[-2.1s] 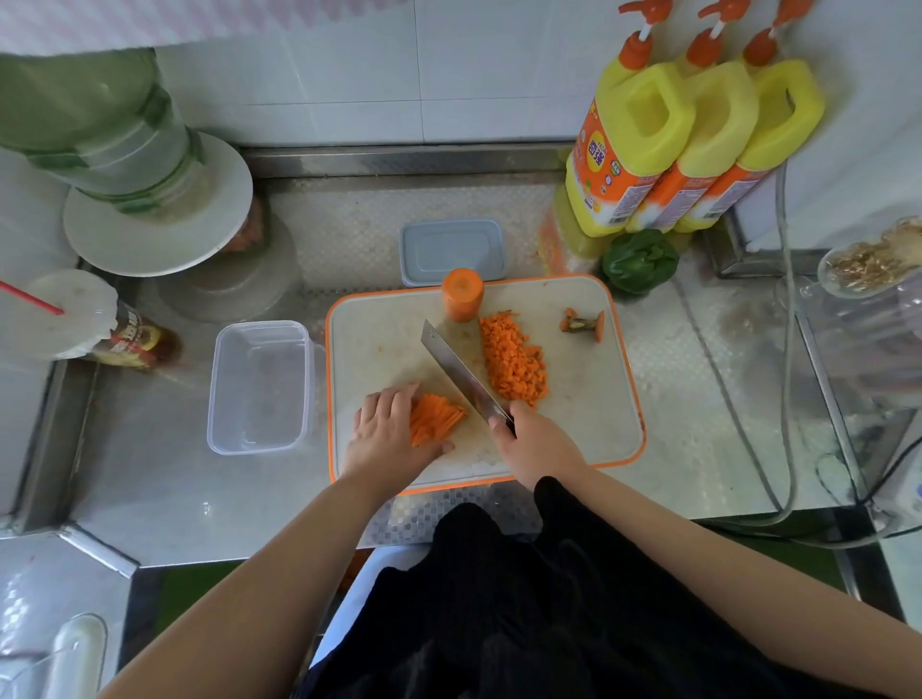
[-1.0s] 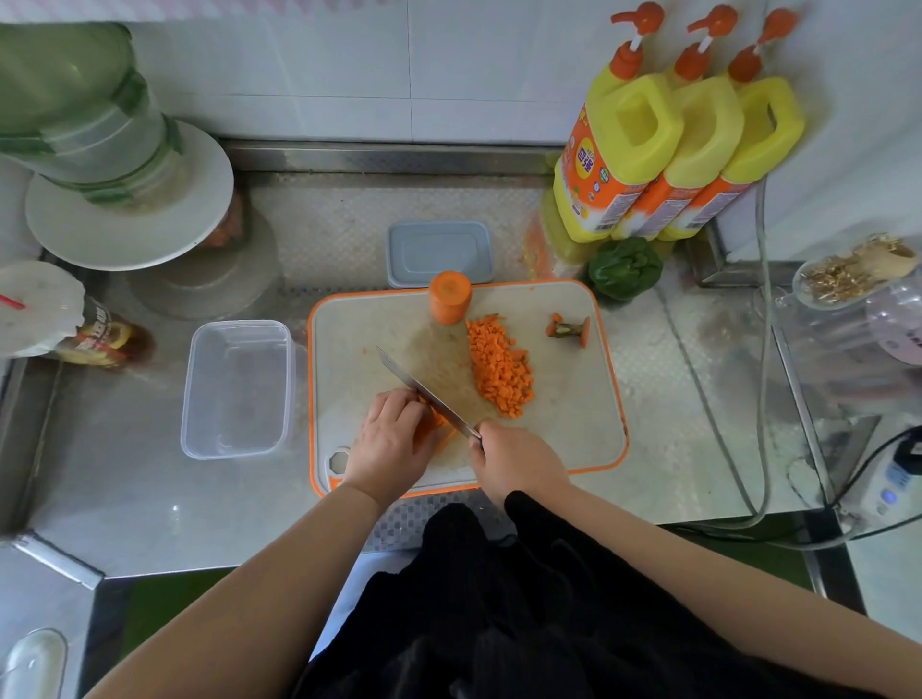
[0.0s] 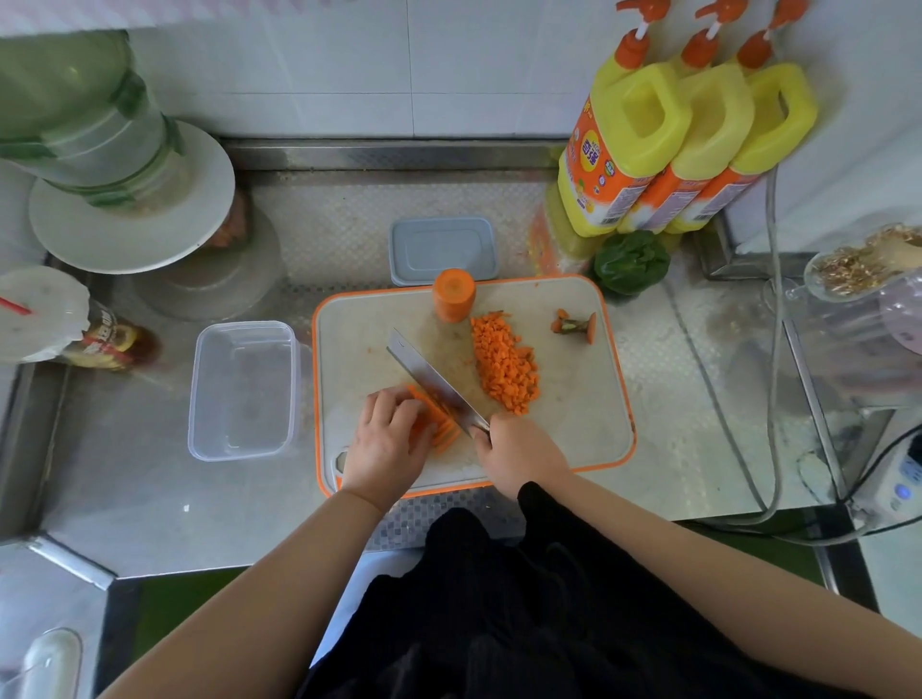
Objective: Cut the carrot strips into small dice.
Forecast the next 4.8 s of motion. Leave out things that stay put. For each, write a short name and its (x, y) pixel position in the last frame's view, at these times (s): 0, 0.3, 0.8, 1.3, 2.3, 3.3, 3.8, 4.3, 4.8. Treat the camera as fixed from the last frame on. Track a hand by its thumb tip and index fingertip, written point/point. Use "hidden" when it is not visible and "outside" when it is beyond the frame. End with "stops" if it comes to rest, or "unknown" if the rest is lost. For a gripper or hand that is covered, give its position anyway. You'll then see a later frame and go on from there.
steel cleaver with black handle: (436, 383) (432, 395) (427, 392) (433, 383) (426, 389) (429, 406) (421, 403) (427, 387) (422, 407)
left hand: (428, 419)/(420, 411) (428, 419)/(420, 414) (427, 414)/(420, 414) (420, 422)/(413, 413) (420, 415)/(418, 416) (434, 446)/(413, 430) (433, 443)/(415, 430) (431, 445)/(417, 431) (428, 444)/(419, 437)
right hand: (474, 424)/(492, 444) (475, 435)/(490, 452) (479, 441)/(480, 449) (474, 424)/(493, 447) (461, 428)/(477, 443) (469, 440)/(484, 453) (470, 450)/(471, 460) (461, 431)/(478, 448) (462, 445)/(475, 458)

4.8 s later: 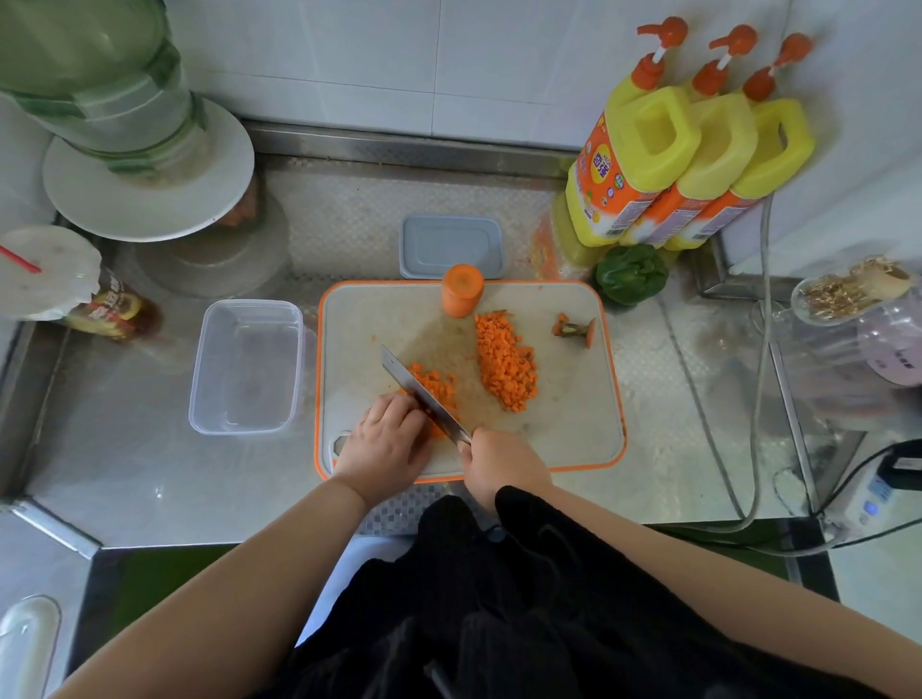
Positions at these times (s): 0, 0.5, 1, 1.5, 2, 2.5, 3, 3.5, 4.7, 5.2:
steel cleaver with black handle: (425, 396) (419, 393) (427, 391) (412, 398) (422, 385) (407, 402) (418, 385) (403, 404) (393, 401) (394, 401)
left hand: (427, 433)/(418, 427) (429, 430)/(419, 427) (421, 434)/(413, 426) (423, 431)/(410, 428) (418, 437)/(411, 426) (413, 433)/(404, 426) (412, 439)/(411, 427) (401, 436)/(404, 433) (404, 431)/(404, 433) (396, 438)/(394, 439)
right hand: (462, 435)/(472, 449) (458, 442)/(465, 453) (466, 432)/(477, 443) (459, 451)/(459, 459) (458, 428)/(471, 442) (451, 454)/(457, 457) (450, 430)/(464, 447) (444, 449)/(453, 461) (434, 444)/(446, 455) (434, 440)/(449, 448)

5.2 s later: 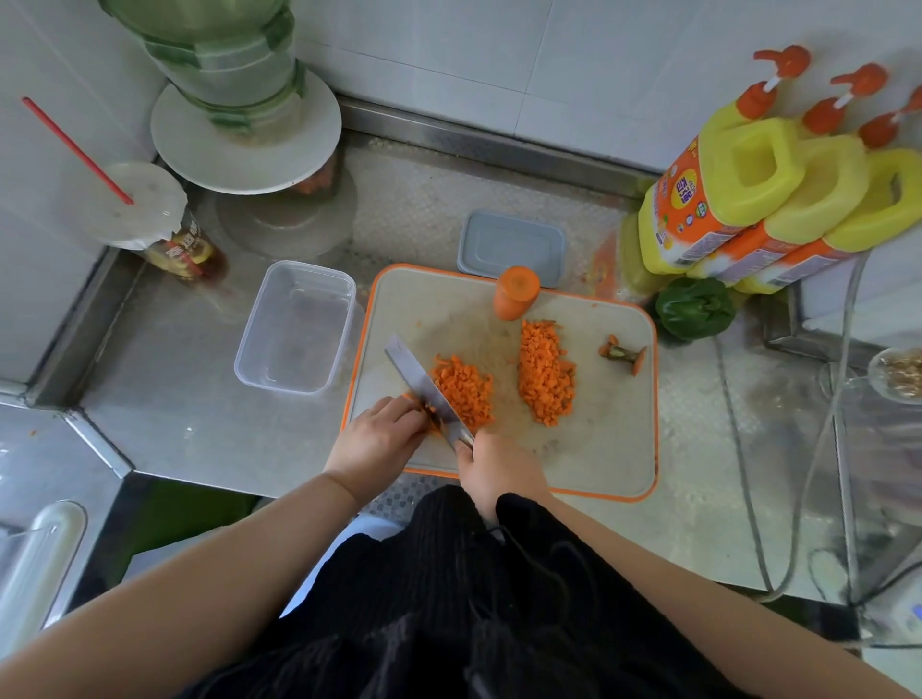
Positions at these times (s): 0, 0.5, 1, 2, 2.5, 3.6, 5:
steel cleaver with black handle: (428, 389) (432, 379) (423, 398) (418, 392) (420, 376) (521, 368) (448, 401)
left hand: (423, 426)/(420, 427) (420, 422)/(422, 424) (418, 422)/(416, 424) (412, 427)/(408, 431) (413, 423)/(405, 430) (443, 359)/(448, 347) (386, 362)/(397, 339)
right hand: (460, 436)/(473, 447) (457, 432)/(468, 444) (455, 443)/(467, 457) (453, 437)/(462, 451) (445, 424)/(452, 443) (535, 423)/(559, 442) (474, 440)/(493, 472)

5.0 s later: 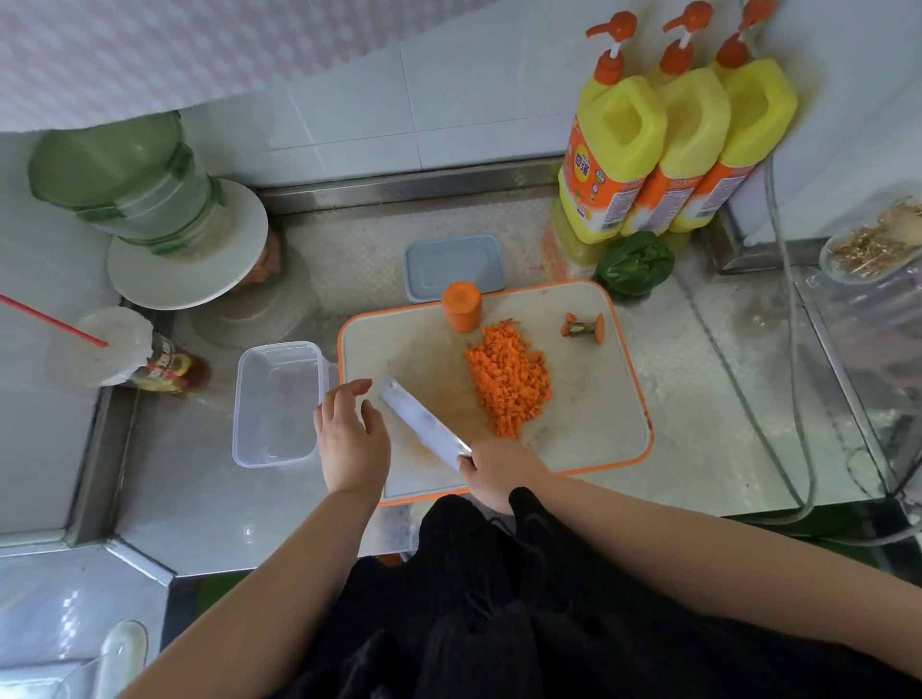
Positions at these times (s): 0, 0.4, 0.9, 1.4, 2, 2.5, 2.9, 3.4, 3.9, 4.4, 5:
steel cleaver with black handle: (426, 424) (468, 388) (462, 425) (492, 393) (502, 398) (559, 397) (597, 385) (586, 345) (571, 345) (460, 434) (489, 363)
pile of diced carrot: (509, 376) (511, 373) (520, 373) (520, 373) (520, 373) (520, 373) (520, 373) (520, 373) (520, 373) (520, 373) (523, 364)
thick carrot chunk: (461, 306) (461, 306) (461, 306) (461, 306) (461, 306) (461, 306) (461, 306) (461, 306) (461, 306) (465, 308) (391, 308)
left hand: (361, 408)/(366, 384) (359, 414)/(364, 390) (370, 408)/(377, 384) (385, 399)/(392, 375) (556, 426)/(562, 396) (542, 388)/(542, 351) (499, 361)/(494, 336) (511, 362)/(516, 361) (451, 362)/(461, 324) (467, 344)/(478, 284) (402, 323)/(381, 279)
right hand: (462, 452)/(485, 476) (487, 428)/(493, 453) (502, 455)/(522, 475) (534, 417)/(557, 432) (549, 444)/(580, 415) (582, 443)/(628, 424) (626, 443)/(675, 430) (629, 389)/(634, 393) (591, 389)/(612, 416) (511, 456)/(538, 467) (508, 405)/(522, 415)

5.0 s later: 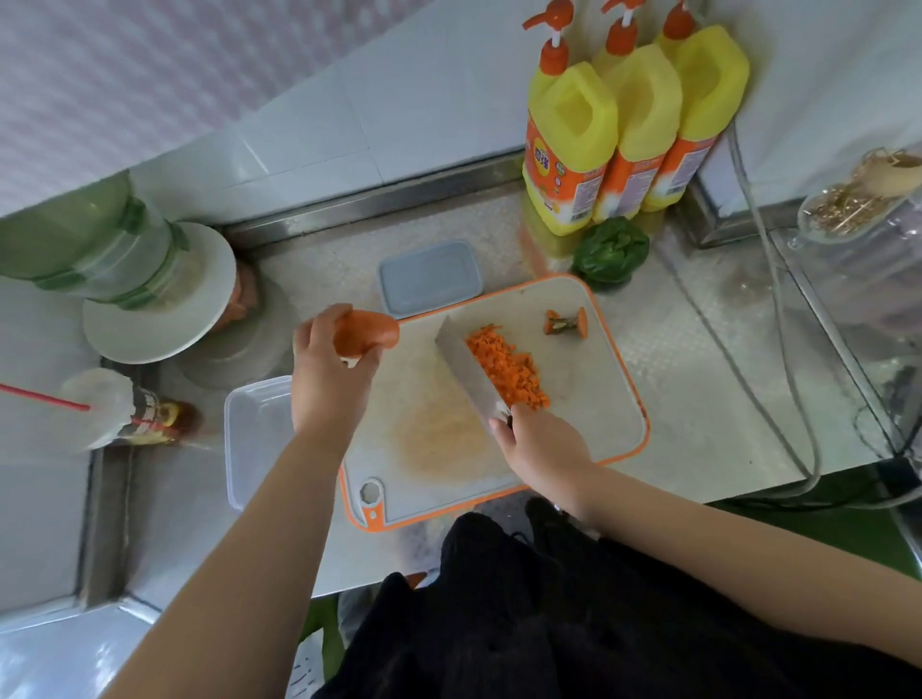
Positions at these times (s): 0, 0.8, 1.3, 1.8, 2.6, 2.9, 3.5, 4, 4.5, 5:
steel cleaver with black handle: (473, 373) (480, 363) (501, 381) (548, 385) (533, 383) (560, 373) (528, 343) (443, 379) (412, 403) (414, 400)
thick carrot chunk: (364, 333) (417, 424) hidden hidden hidden hidden hidden (416, 422) (418, 435) (422, 436)
left hand: (377, 348)/(349, 306) (425, 438)/(409, 384) (499, 408)/(496, 377) (506, 353)/(504, 333) (464, 330)/(472, 317) (453, 331)/(460, 311) (453, 369)/(468, 341) (405, 401)/(411, 406) (410, 438)/(418, 448) (419, 438)/(428, 450)
right hand: (496, 414)/(513, 421) (499, 395)/(516, 382) (532, 437)/(550, 401) (578, 437)/(593, 417) (594, 427)/(598, 424) (605, 410)/(611, 436) (563, 394)/(582, 419) (484, 418)/(495, 414) (461, 439)/(462, 437) (464, 438)/(465, 449)

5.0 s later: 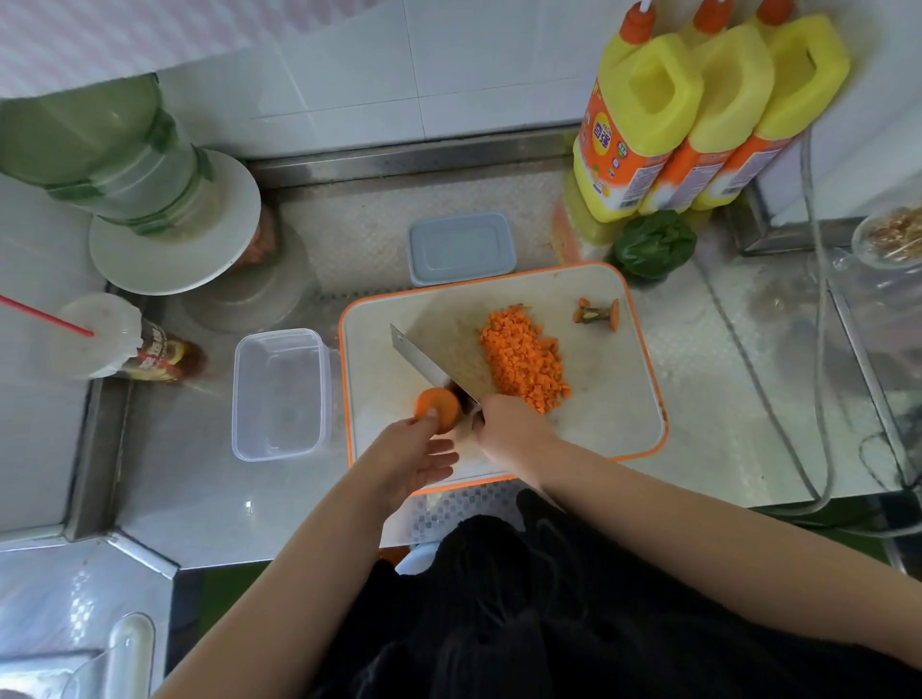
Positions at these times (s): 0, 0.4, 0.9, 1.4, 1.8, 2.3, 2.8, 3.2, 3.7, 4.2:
steel cleaver with black handle: (435, 372) (439, 360) (437, 365) (436, 368) (433, 364) (428, 364) (425, 369) (429, 365) (428, 356) (478, 361)
carrot side slice: hidden hidden hidden hidden hidden hidden hidden (465, 388) (464, 362) (464, 345)
left hand: (437, 411)/(442, 425) (440, 407)/(434, 418) (439, 405)/(431, 415) (439, 405)/(429, 414) (440, 406)/(431, 415) (439, 407)/(433, 414) (439, 408)/(431, 413) (438, 403)/(430, 418) (485, 360)/(448, 348) (449, 348)/(447, 325)
right hand: (482, 418)/(482, 429) (488, 409)/(503, 429) (491, 411)/(506, 433) (493, 415)/(506, 437) (494, 417)/(499, 435) (485, 418)/(488, 434) (494, 424)/(483, 431) (493, 401)/(491, 396) (502, 409)/(511, 390) (525, 403)/(530, 382)

